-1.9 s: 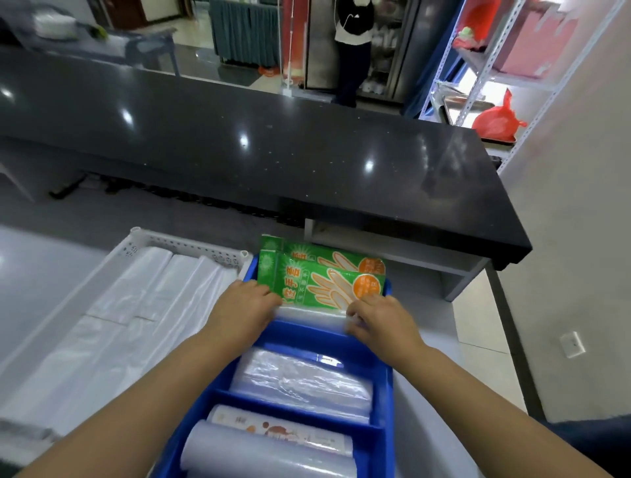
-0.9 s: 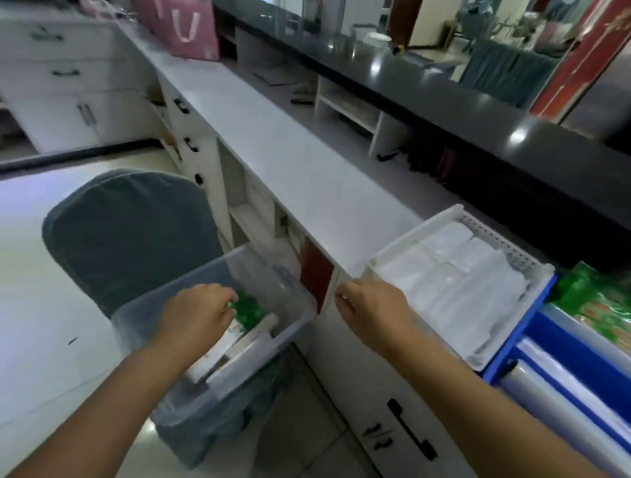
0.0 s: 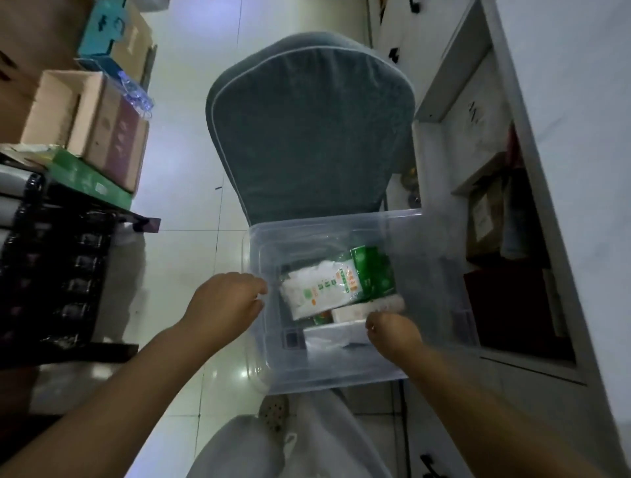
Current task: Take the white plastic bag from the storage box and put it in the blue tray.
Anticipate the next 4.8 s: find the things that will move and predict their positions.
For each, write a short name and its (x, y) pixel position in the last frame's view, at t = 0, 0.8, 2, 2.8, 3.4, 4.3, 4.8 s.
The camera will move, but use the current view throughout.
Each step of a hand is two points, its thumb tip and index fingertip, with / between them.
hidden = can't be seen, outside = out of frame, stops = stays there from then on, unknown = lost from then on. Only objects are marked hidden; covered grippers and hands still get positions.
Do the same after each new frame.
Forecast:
folded white plastic bag bundle: (335, 338) (338, 335) (261, 266) (264, 268) (264, 263) (335, 224) hidden
green and white disposable glove pack: hidden (330, 309) (340, 269) (338, 301) (362, 278) hidden hidden
left hand: (261, 299)/(266, 289) (287, 305)/(292, 294) (251, 253)/(248, 247) (256, 252)/(249, 248) (255, 252)/(248, 247) (309, 172)/(352, 179) unknown
right hand: (372, 324)/(370, 323) (348, 327)/(346, 320) (344, 290)/(340, 286) (339, 283)/(341, 277) (323, 277)/(319, 272) (327, 270)/(338, 249) outside

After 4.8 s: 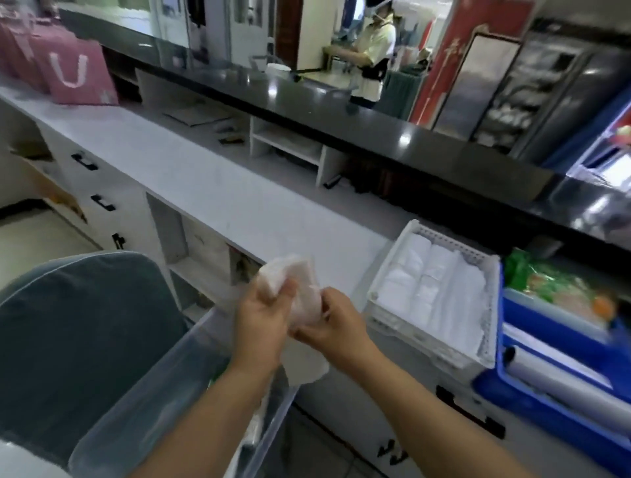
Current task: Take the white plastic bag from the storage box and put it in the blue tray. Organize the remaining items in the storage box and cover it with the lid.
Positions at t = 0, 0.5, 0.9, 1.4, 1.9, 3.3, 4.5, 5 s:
folded white plastic bag bundle: (296, 310) (567, 337) outside outside outside (566, 333) (573, 336) (557, 335)
left hand: (296, 279)/(293, 276) (541, 269)/(554, 270) (629, 279)/(629, 285) (558, 342)/(556, 340) (546, 344)/(548, 344) (561, 340)/(556, 339) (530, 324)/(538, 307) (499, 301)/(490, 292)
right hand: (283, 328)/(302, 313) (540, 365)/(529, 324) outside outside outside (590, 342)/(580, 334) (598, 346)/(591, 337) (560, 309)/(552, 312)

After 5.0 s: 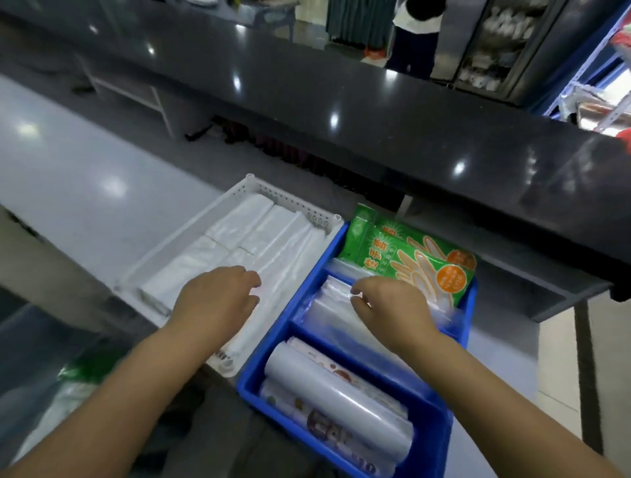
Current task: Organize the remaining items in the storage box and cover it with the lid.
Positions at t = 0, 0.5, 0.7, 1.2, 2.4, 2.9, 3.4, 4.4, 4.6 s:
green and white disposable glove pack: (64, 399) (64, 399) (64, 399) (64, 399) (78, 401) (75, 401) (49, 403) stops
green and white disposable glove pack: hidden hidden hidden hidden (43, 394) (55, 397) (4, 375) outside outside
small white printed roll of bags: hidden hidden (120, 381) (120, 381) (120, 381) (120, 381) (120, 381) (118, 386) (105, 413)
left hand: (258, 286)/(263, 272) outside outside outside outside (8, 436)/(51, 412) (19, 395)/(24, 392) (87, 423)/(113, 397) (64, 445)/(96, 426)
right hand: (353, 291)/(354, 293) (67, 363)/(86, 360) outside outside (39, 421)/(65, 402) (53, 397)/(58, 383) (30, 398)/(35, 379) (54, 406)/(56, 404) (53, 406)/(53, 403)

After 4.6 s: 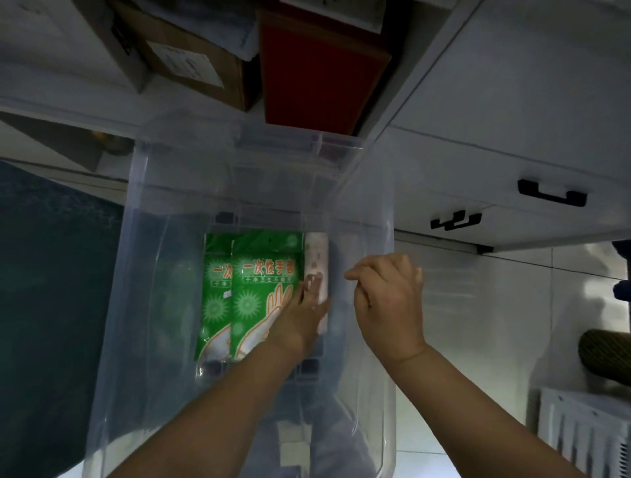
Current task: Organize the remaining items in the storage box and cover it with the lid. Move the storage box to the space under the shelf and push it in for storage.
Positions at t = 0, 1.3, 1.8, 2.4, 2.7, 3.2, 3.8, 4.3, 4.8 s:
small white printed roll of bags: (317, 276) outside stops
clear plastic storage box: (251, 310) (411, 410) outside outside outside outside outside outside outside
left hand: (313, 319)/(331, 288) (310, 362)/(304, 332) outside outside outside outside outside outside outside
right hand: (369, 276)/(351, 275) (577, 465)/outside outside outside outside outside outside outside outside

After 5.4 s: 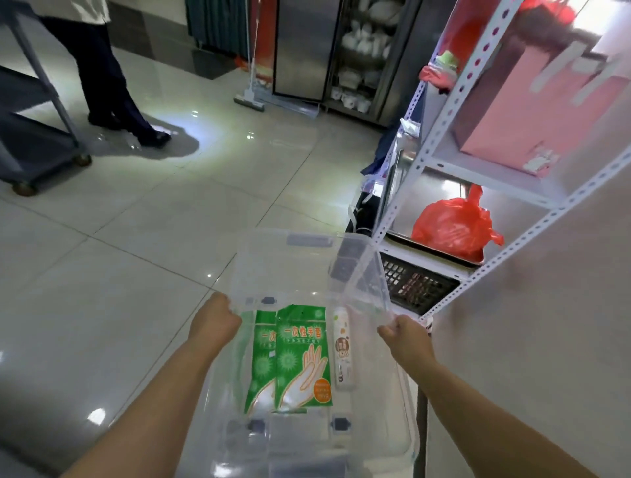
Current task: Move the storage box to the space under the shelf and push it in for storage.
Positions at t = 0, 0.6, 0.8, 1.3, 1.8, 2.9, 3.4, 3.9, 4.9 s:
clear plastic storage box: (308, 355) (282, 207) (275, 177) (278, 134) (310, 143) (318, 183) stops
clear plastic box lid: hidden hidden (369, 198) (369, 198) (369, 198) (369, 198) (369, 198) (369, 199) (325, 167)
left hand: (229, 319)/(228, 309) (228, 182)/(226, 177) (225, 156)/(220, 150) (245, 110)/(243, 107) (288, 119)/(287, 120) (301, 170)/(300, 171) (322, 156)/(324, 159) (339, 145)/(341, 148) (319, 140)/(327, 144)
right hand: (381, 327)/(390, 335) (330, 193)/(336, 194) (317, 164)/(322, 163) (313, 128)/(316, 130) (337, 144)/(339, 145) (339, 187)/(342, 190) (350, 170)/(353, 172) (372, 168)/(370, 178) (311, 152)/(318, 153)

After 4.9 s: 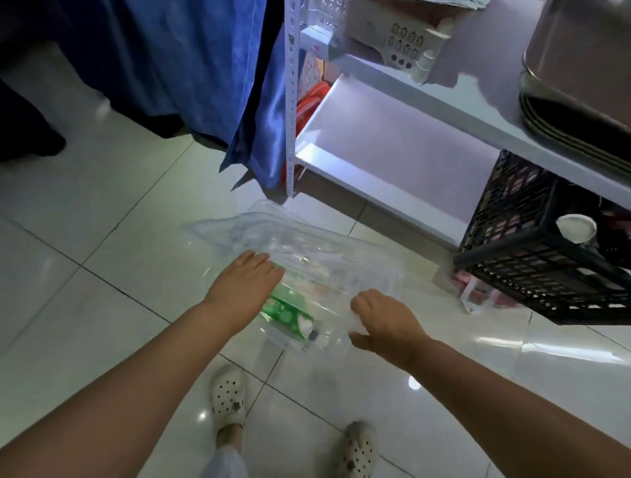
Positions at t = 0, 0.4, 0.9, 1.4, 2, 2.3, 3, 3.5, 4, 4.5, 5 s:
clear plastic storage box: (291, 291) (291, 291) (291, 291) (291, 291) (291, 291) (291, 291) (301, 274) (305, 273) (375, 229) (400, 189) (396, 172)
clear plastic box lid: (301, 271) (282, 274) (282, 266) (288, 271) (293, 271) (300, 272) (303, 274) (307, 273) (374, 231) (401, 196) (398, 179)
left hand: (260, 285)/(283, 261) (239, 334)/(253, 322) (236, 336)/(255, 324) (280, 334)/(286, 310) (317, 325)/(330, 291) (291, 288)/(293, 261) (238, 251)/(230, 245) (240, 240)/(238, 235) (303, 155)/(299, 152) (338, 119)/(343, 101) (341, 145)/(342, 115)
right hand: (351, 335)/(355, 312) (331, 379)/(334, 359) (331, 347)/(342, 342) (352, 320)/(369, 328) (361, 303)/(368, 312) (364, 305)/(376, 307) (363, 297)/(381, 300) (375, 298)/(376, 312) (450, 285)/(443, 298) (454, 257)/(445, 265) (444, 237)/(430, 245)

